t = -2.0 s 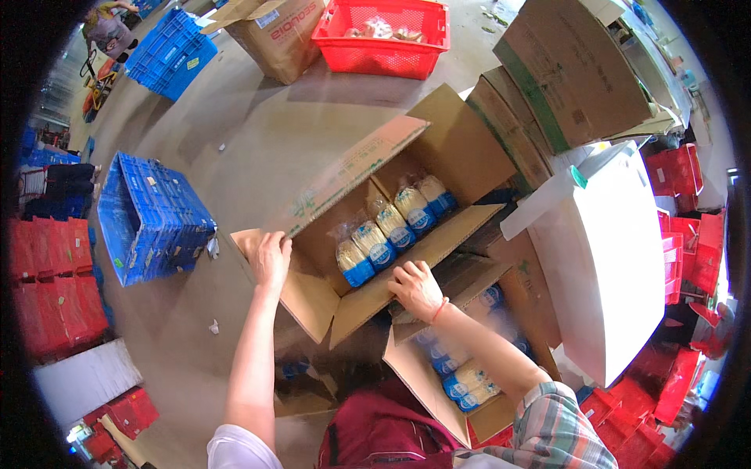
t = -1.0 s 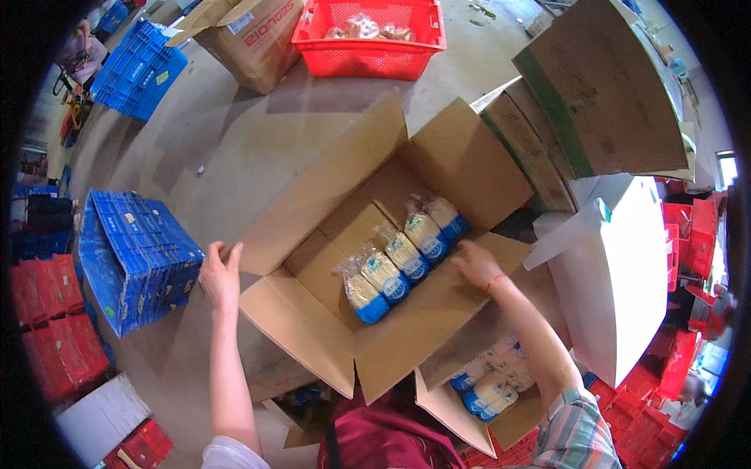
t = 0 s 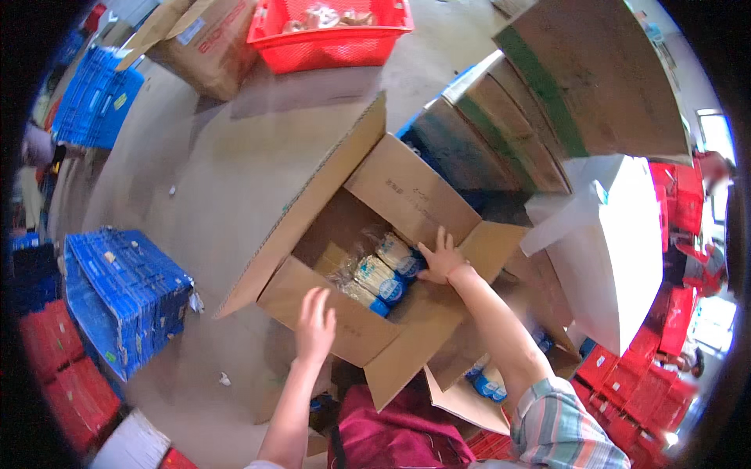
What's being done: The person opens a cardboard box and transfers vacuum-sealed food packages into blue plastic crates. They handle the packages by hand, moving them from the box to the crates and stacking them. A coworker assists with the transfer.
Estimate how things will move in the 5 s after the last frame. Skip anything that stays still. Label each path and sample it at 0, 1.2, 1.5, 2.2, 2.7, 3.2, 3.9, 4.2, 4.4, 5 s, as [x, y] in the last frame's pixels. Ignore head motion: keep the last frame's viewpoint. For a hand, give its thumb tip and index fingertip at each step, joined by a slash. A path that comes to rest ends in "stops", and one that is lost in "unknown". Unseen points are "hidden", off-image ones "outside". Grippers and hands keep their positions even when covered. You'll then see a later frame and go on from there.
cardboard box with a few food packages: [373, 258] [388, 262] [381, 264] [363, 258] [386, 268] [386, 268] [386, 268] [386, 268] [386, 268] hidden
cardboard box full of food packages: [493, 375] [493, 375] [493, 375] [493, 375] [493, 375] [493, 351] [501, 386] [499, 405] [479, 394] [376, 275]
left hand: [330, 311]/[321, 290] [305, 308]/[301, 293] [342, 318]/[336, 295] [312, 330]/[311, 316] [374, 360]/[369, 340] [443, 349]/[428, 348] [427, 400]/[406, 399] outside outside [329, 396]/[319, 400]
right hand: [419, 278]/[421, 244] [371, 298]/[371, 291] [380, 330]/[377, 313] [366, 302]/[352, 277] [447, 381]/[450, 368] [531, 382]/[532, 390] [564, 397]/[565, 394] [598, 369]/[605, 364] [612, 314]/[623, 309] [492, 198]/[491, 189]

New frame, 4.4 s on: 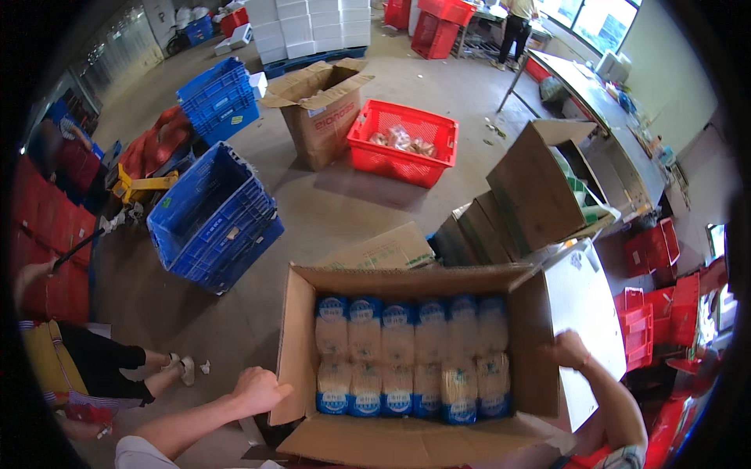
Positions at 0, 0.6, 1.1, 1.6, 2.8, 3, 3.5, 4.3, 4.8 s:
cardboard box full of food packages: [417, 358] [379, 292] [377, 280] [389, 278] [362, 263] stops
stack of blue crates with pale rim: [215, 218] [215, 218] [215, 218] [215, 218] [215, 218] [215, 218] [213, 221] [165, 209] [141, 218]
left hand: [290, 389]/[271, 395] [315, 351]/[303, 361] [309, 359]/[310, 369] [301, 390]/[303, 392] [168, 304]/[173, 307] [165, 281]/[169, 284] [169, 249]/[172, 258] [134, 274]/[139, 281] [108, 273]/[111, 276]
right hand: [539, 349]/[555, 353] [459, 263]/[459, 258] [409, 337]/[415, 314] [420, 348]/[423, 337] [272, 234]/[277, 225] [267, 195]/[277, 189] [258, 171]/[268, 171] [195, 144]/[204, 140] [182, 163]/[194, 159]

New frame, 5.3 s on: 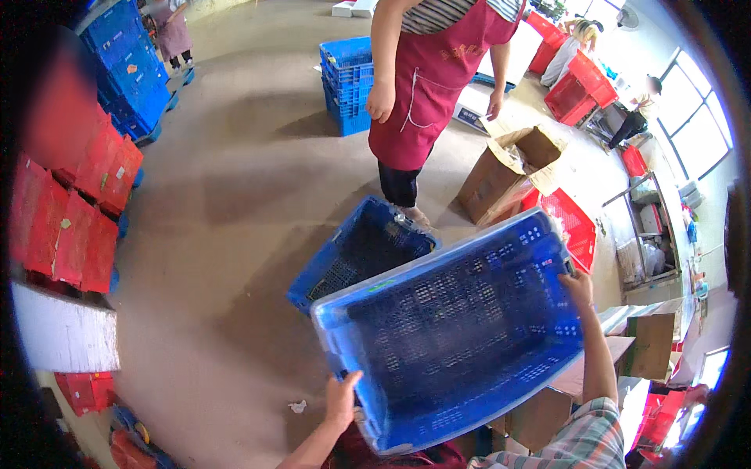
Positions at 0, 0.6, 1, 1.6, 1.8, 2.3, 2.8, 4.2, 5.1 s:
stack of blue crates with pale rim: [452, 328] [474, 320] [469, 315] [470, 306] [466, 310] [465, 305] [468, 320] stops
worn blue plastic crate: [358, 249] [358, 249] [358, 249] [351, 280] [355, 278] [307, 257] [214, 266] [276, 234] [345, 252]
strip of clear tape with paper labels: hidden hidden hidden hidden hidden [401, 288] [401, 288] [436, 331] [543, 328]
left hand: [357, 375]/[349, 366] [429, 376]/[422, 373] [439, 370]/[434, 367] [319, 332]/[312, 335] [318, 323]/[313, 326] [307, 230]/[301, 227] [106, 230]/[114, 211] [181, 91]/[177, 110] [240, 223]/[226, 213]
right hand: [561, 277]/[563, 273] [538, 265]/[540, 259] [520, 255]/[524, 244] [438, 361]/[441, 346] [431, 378]/[435, 362] [425, 354]/[429, 346] [333, 328]/[364, 301] [477, 370]/[471, 373] [666, 203]/[653, 196]

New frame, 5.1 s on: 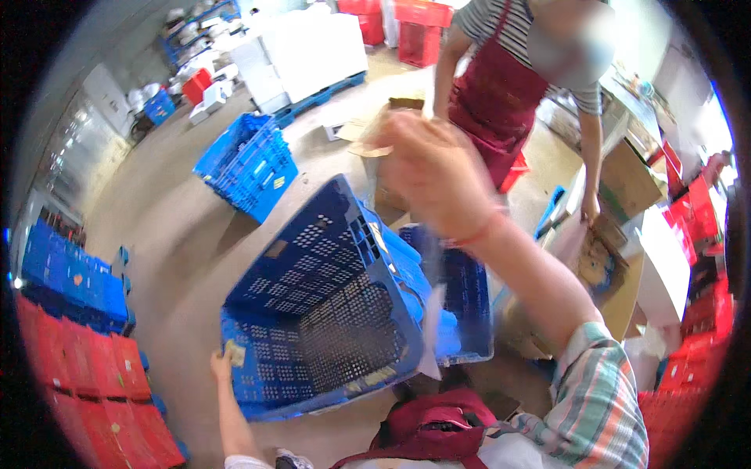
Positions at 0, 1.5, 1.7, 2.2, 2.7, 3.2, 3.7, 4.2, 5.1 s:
worn blue plastic crate: [329, 311] [275, 339] [288, 340] [313, 320] [343, 309] stops
strip of clear tape with paper labels: [432, 293] [604, 278] [611, 279] [644, 377] [553, 409] [620, 456] [600, 446] [590, 450] [537, 468]
left hand: [237, 343]/[225, 342] [192, 348]/[197, 354] [249, 334]/[245, 335] [328, 312]/[326, 305] [371, 363]/[371, 359] [517, 397]/[524, 373] [586, 444]/[581, 444] [465, 356]/[463, 353] [435, 351]/[440, 354]
right hand: [401, 143]/[387, 151] [634, 122]/[629, 123] [672, 120]/[667, 122] [677, 380]/[673, 382] unknown

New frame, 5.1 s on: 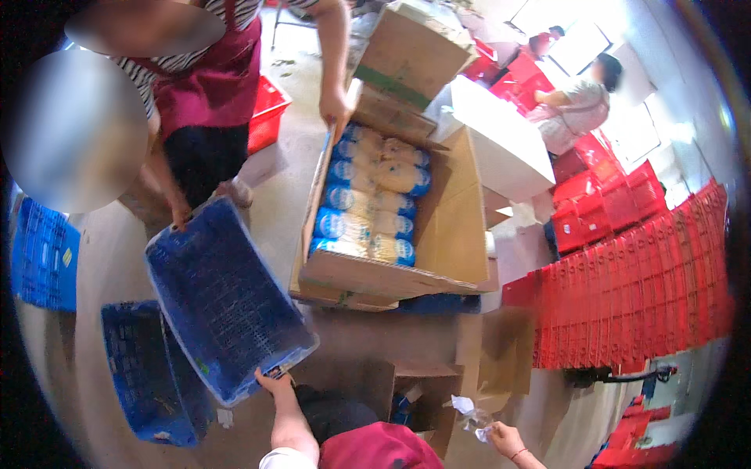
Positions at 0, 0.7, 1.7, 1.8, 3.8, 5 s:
stack of blue crates with pale rim: [230, 299] [226, 308] [227, 306] [226, 308] [182, 245] [182, 245]
strip of clear tape with paper labels: [472, 415] [358, 400] [297, 377] [298, 376] [455, 461] [492, 376]
left hand: [256, 367]/[264, 367] [247, 384]/[255, 381] [252, 383]/[253, 382] [249, 387]/[251, 385] [463, 448]/[462, 432] [481, 372]/[486, 350]
right hand: [489, 433]/[490, 428] [344, 392]/[343, 390] [288, 360]/[297, 370] [288, 366]/[296, 375] outside/[490, 436] [511, 394]/[508, 381]

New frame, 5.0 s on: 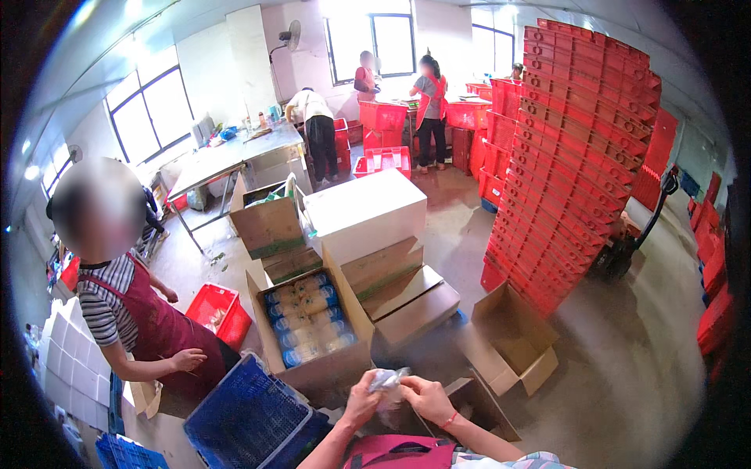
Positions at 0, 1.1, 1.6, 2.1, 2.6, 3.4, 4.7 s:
strip of clear tape with paper labels: [388, 385] [497, 321] [528, 328] [553, 327] [553, 329] [527, 329] hidden
left hand: [382, 386]/[379, 372] [346, 320]/[348, 315] [366, 313]/[367, 311] [364, 315]/[364, 316] [369, 315]/[368, 315] [373, 322]/[371, 325] [347, 324]/[343, 317]
right hand: [406, 388]/[404, 381] [506, 338]/[508, 342] [534, 338]/[535, 336] [540, 328]/[540, 328] [542, 322]/[547, 331] [538, 317]/[540, 320] [453, 280]/[453, 276]

